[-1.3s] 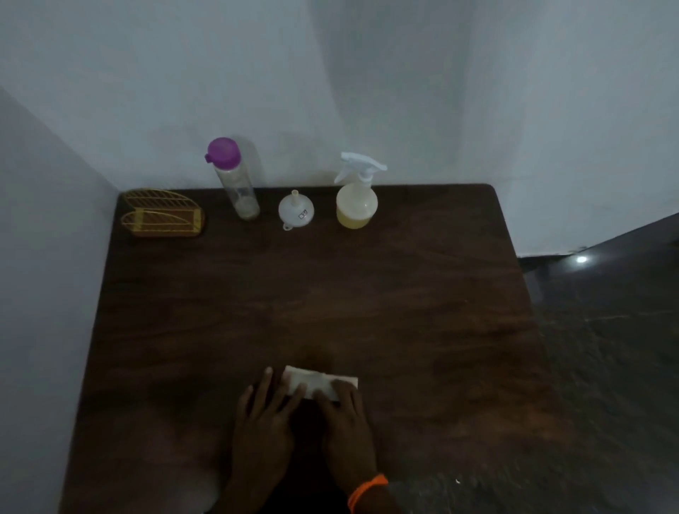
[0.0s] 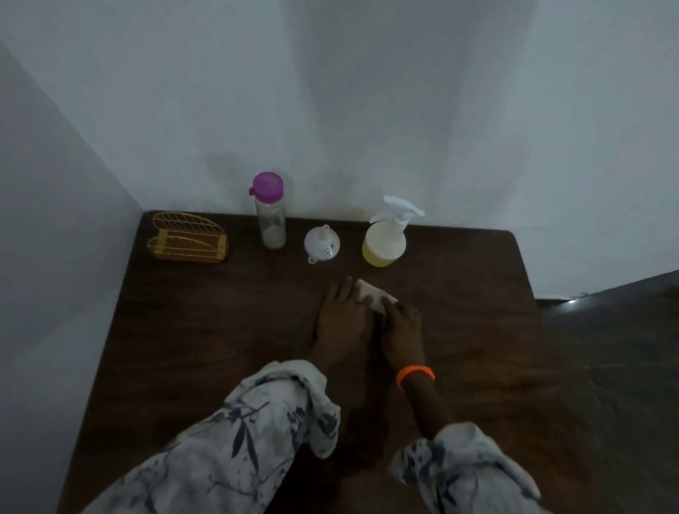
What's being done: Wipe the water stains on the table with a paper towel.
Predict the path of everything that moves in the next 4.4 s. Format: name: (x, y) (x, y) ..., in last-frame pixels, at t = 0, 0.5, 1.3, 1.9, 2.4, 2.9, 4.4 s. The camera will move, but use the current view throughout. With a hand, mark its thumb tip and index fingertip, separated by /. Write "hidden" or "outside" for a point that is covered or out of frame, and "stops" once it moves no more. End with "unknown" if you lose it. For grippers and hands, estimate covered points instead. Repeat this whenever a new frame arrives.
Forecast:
folded white paper towel: (376, 297) (298, 279) (290, 445) (308, 415) (317, 449) (309, 451) (615, 306)
left hand: (367, 317)/(365, 297) (289, 311)/(284, 286) outside/(267, 475) (274, 464)/(283, 427) (293, 487)/(297, 453) (313, 453)/(320, 442) (609, 294)/(617, 290)
right hand: (389, 330)/(388, 304) (298, 301)/(299, 279) (294, 495)/(283, 449) (322, 457)/(309, 437) (346, 456)/(344, 436) (315, 457)/(309, 446) (626, 308)/(621, 299)

